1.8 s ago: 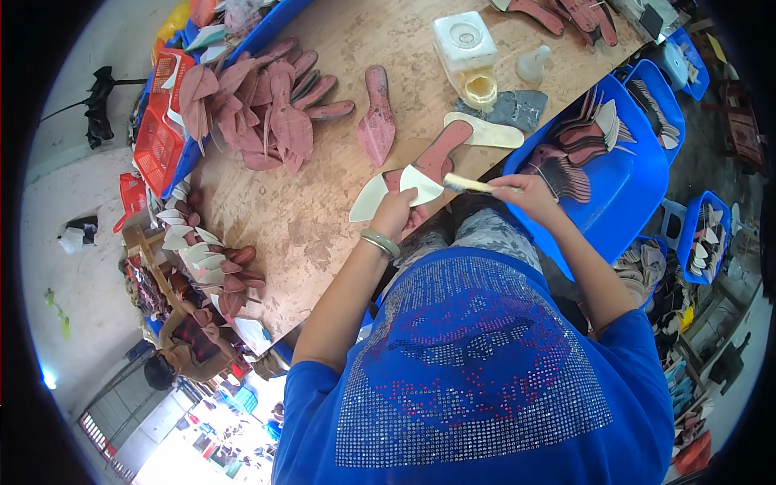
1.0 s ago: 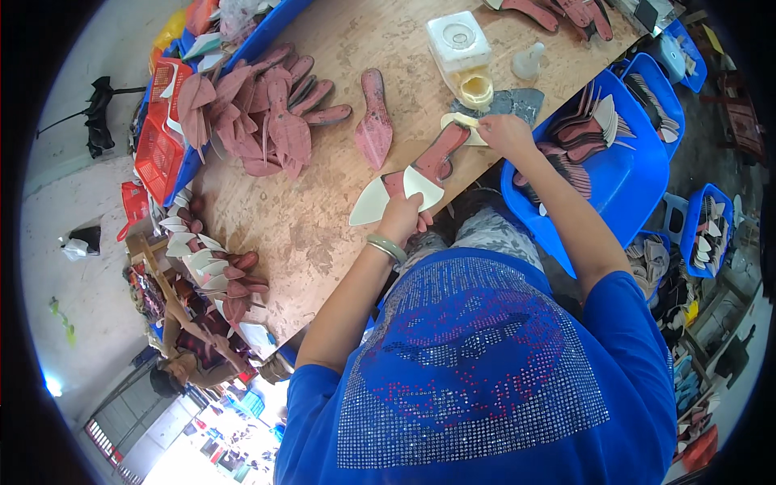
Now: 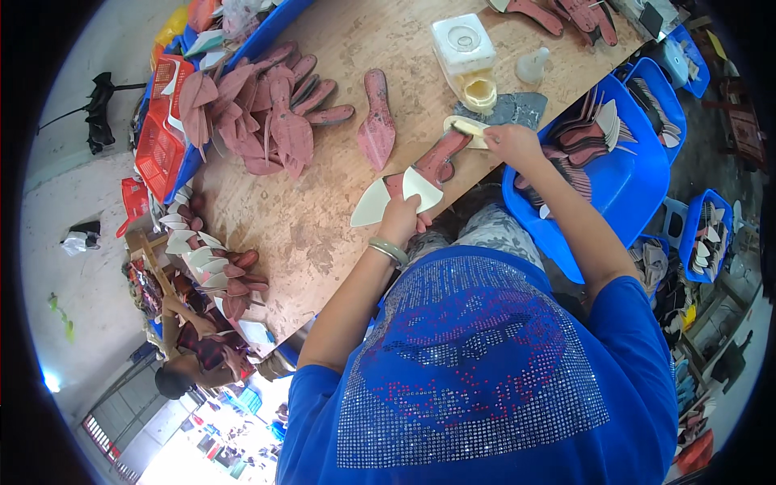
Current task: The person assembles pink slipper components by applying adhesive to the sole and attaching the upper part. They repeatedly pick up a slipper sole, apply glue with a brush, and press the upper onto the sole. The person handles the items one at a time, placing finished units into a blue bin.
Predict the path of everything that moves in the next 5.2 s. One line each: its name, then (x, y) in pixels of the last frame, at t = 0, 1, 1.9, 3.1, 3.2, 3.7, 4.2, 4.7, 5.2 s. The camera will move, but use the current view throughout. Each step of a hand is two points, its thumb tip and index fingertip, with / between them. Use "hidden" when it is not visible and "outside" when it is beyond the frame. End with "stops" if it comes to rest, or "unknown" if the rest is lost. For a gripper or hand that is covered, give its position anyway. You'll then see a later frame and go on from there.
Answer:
cream-handled glue brush: (474, 130) (438, 189) (480, 126) (499, 113) (502, 128) (479, 161) (477, 130) (435, 173) (480, 136)
pink insole with white toe: (434, 166) (407, 155) (386, 112) stops
left hand: (420, 196)/(426, 206) (398, 195)/(407, 199) (362, 145)/(353, 119) (414, 199)/(420, 201) (416, 193)/(425, 195) (410, 190)/(422, 195) (404, 184)/(409, 188) (411, 190)/(408, 190) (416, 192)/(397, 166)
right hand: (489, 137)/(489, 135) (462, 193)/(457, 183) (504, 143)/(502, 135) (515, 126)/(516, 122) (522, 138)/(521, 132) (500, 174)/(499, 167) (489, 139)/(491, 136) (457, 183)/(454, 173) (495, 146)/(496, 141)

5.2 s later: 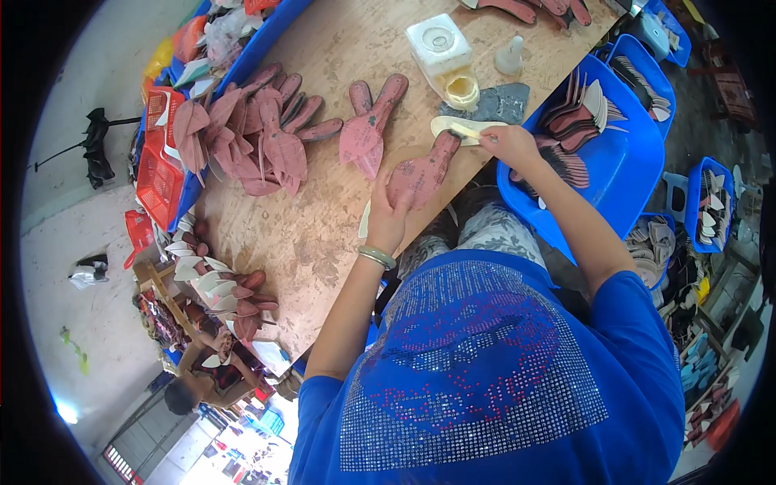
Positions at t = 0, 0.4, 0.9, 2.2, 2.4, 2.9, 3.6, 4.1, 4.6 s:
cream-handled glue brush: (469, 133) (442, 149) (483, 109) (450, 178) (463, 146) (447, 127) (451, 133) (466, 133) (455, 93)
pink insole with white toe: (424, 173) (431, 172) (428, 171) (423, 169) (423, 169) (426, 168) (427, 169) (405, 159) (397, 145)
left hand: (411, 194)/(390, 171) (421, 206)/(396, 167) (418, 204)/(391, 172) (412, 198)/(422, 206) (413, 198)/(422, 207) (419, 200)/(425, 202) (418, 201)/(424, 202) (396, 202)/(405, 207) (388, 187)/(397, 192)
right hand: (485, 141)/(485, 136) (469, 153)/(468, 146) (503, 115)/(503, 114) (470, 184)/(471, 177) (479, 153)/(480, 149) (459, 133)/(461, 132) (466, 143)/(467, 138) (481, 144)/(481, 135) (476, 112)/(476, 99)

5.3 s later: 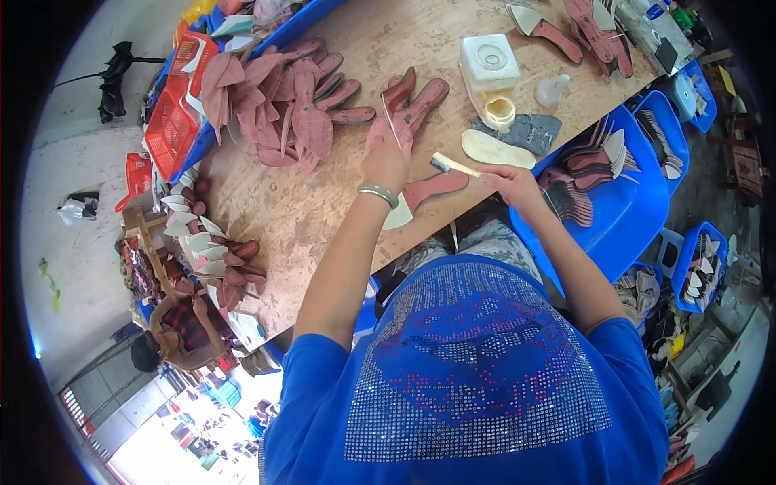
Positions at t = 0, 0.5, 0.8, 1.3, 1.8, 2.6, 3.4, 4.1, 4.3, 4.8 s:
cream-handled glue brush: (461, 167) (500, 156) (505, 159) (531, 183) (520, 136) (513, 133) (497, 175) (466, 177) (449, 181) (483, 153)
pink insole with white toe: (395, 109) (387, 99) (377, 92) (381, 88) (420, 100) stops
pink insole with white toe: (420, 194) (420, 194) (420, 194) (420, 194) (420, 194) (449, 195) stops
left hand: (407, 147)/(387, 132) (412, 175)/(375, 144) (359, 140)/(352, 112) (347, 119)/(346, 115) (413, 170)/(393, 155) (427, 211)/(432, 207) (419, 201)/(429, 207) (421, 197)/(416, 202) (423, 202)/(417, 205) (421, 200)/(415, 209)
right hand: (484, 177)/(479, 172) (523, 168)/(520, 163) (527, 174)/(523, 169) (549, 198)/(545, 191) (539, 155)/(540, 146) (530, 147)/(531, 146) (512, 188)/(513, 182) (485, 184)/(483, 179) (469, 192)/(469, 184) (495, 164)/(497, 159)

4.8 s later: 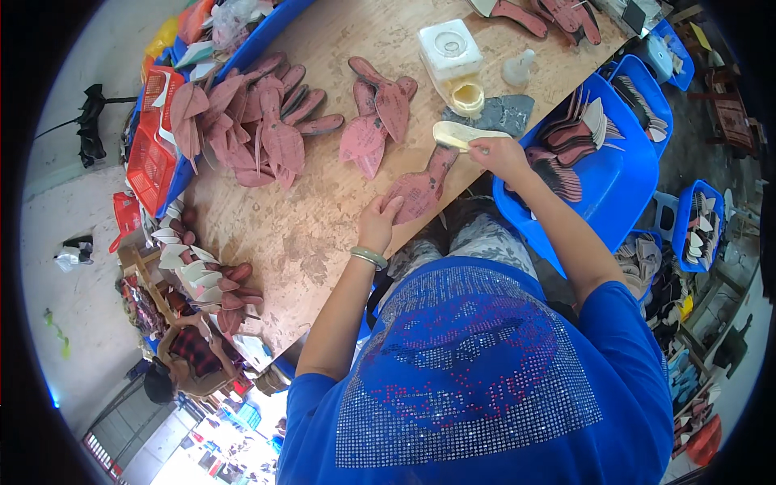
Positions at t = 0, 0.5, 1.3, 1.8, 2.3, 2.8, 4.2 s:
cream-handled glue brush: (457, 142) (460, 178) (454, 158) (481, 107) (483, 105) (450, 183) (460, 149)
pink insole with white toe: (422, 188) (419, 182) (425, 189) (416, 177) (414, 173) (418, 170) (427, 177)
left hand: (400, 199)/(396, 209) (394, 193)/(387, 196) (402, 206)/(395, 203) (408, 211)/(394, 199) (402, 204)/(411, 208) (405, 205)/(413, 207) (411, 217)/(420, 217)
right hand: (471, 151)/(472, 146) (478, 196)/(478, 188) (471, 165)/(472, 159) (495, 118)/(497, 113) (496, 115)/(502, 117) (470, 195)/(469, 186) (480, 163)/(480, 154)

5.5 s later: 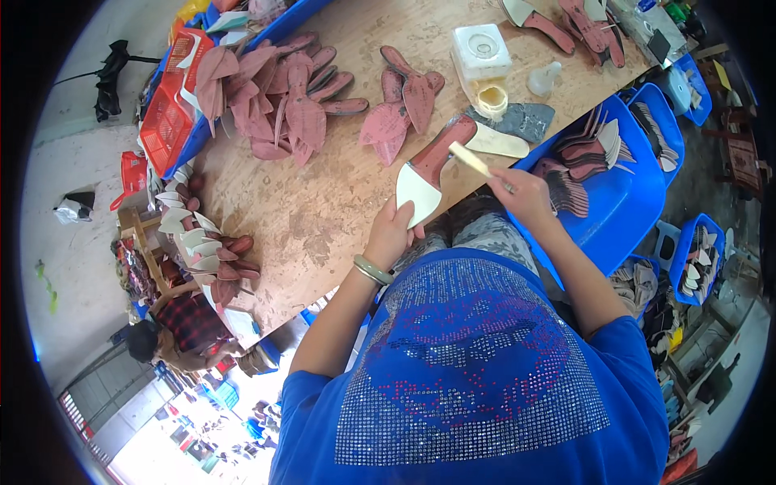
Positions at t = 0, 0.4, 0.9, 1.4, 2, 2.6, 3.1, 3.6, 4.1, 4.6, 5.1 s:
cream-handled glue brush: (475, 164) (449, 180) (421, 168) (500, 136) (602, 146) (677, 168) (681, 181) (656, 127) (617, 70) (536, 30) (550, 63)
pink insole with white toe: (429, 167) (425, 152) (430, 149) (394, 99) (406, 105) stops
left hand: (410, 202)/(420, 202) (408, 193)/(418, 191) (411, 193)/(418, 187) (383, 131)/(378, 114) (398, 182)/(389, 184) (398, 205)/(388, 226) (377, 209)/(375, 228) (368, 220)/(366, 219) (350, 228)/(349, 229) (335, 171)/(332, 167) (331, 138)/(336, 140)
right hand: (493, 181)/(493, 172) (478, 190)/(475, 185) (450, 171)/(444, 163) (525, 158)/(520, 150) (618, 172)/(608, 164) (684, 185)/(673, 183) (690, 200)/(673, 180) (666, 174)/(661, 160) (607, 80)/(595, 70) (533, 51)/(522, 47) (543, 84)/(533, 78)

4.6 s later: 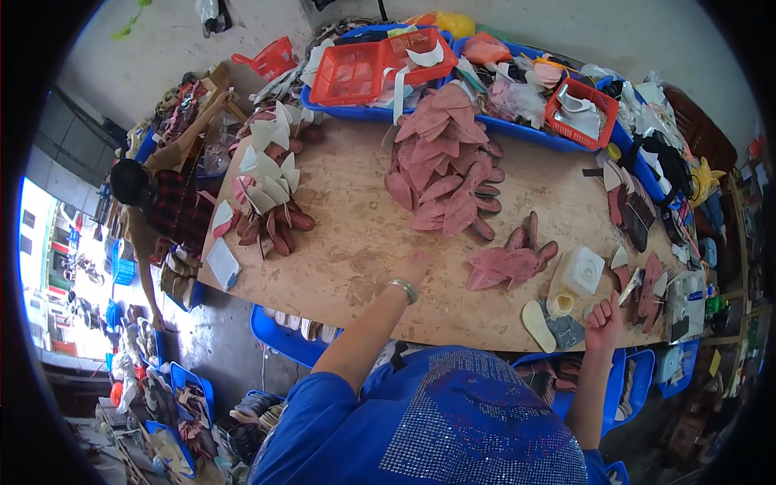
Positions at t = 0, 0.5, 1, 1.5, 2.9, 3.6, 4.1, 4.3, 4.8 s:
cream-handled glue brush: (628, 289) (621, 313) (612, 321) (603, 358) (588, 334) (589, 347) (587, 358) (592, 361) (606, 340)
bunch of pink insoles: (455, 204) (455, 204) (446, 195) (461, 200) (466, 229) (460, 219) stops
pink pointed insole: (451, 105) (451, 105) (451, 105) (451, 105) (451, 105) (451, 105) (451, 105) (454, 101) (487, 59)
left hand: (432, 255)/(429, 250) (450, 232)/(451, 236) (417, 207)/(411, 208) (447, 208)/(442, 205) (429, 232)/(429, 236) (455, 215)/(451, 214) (438, 111)/(428, 102) (443, 111)/(434, 106) (454, 76)/(457, 81)
right hand: (616, 298)/(613, 292) (607, 321)/(605, 314) (597, 330)/(595, 322) (592, 360)/(590, 355) (572, 342)/(569, 337) (573, 353)/(571, 348) (576, 361)/(573, 356) (578, 365)/(575, 361) (589, 346)/(588, 340)

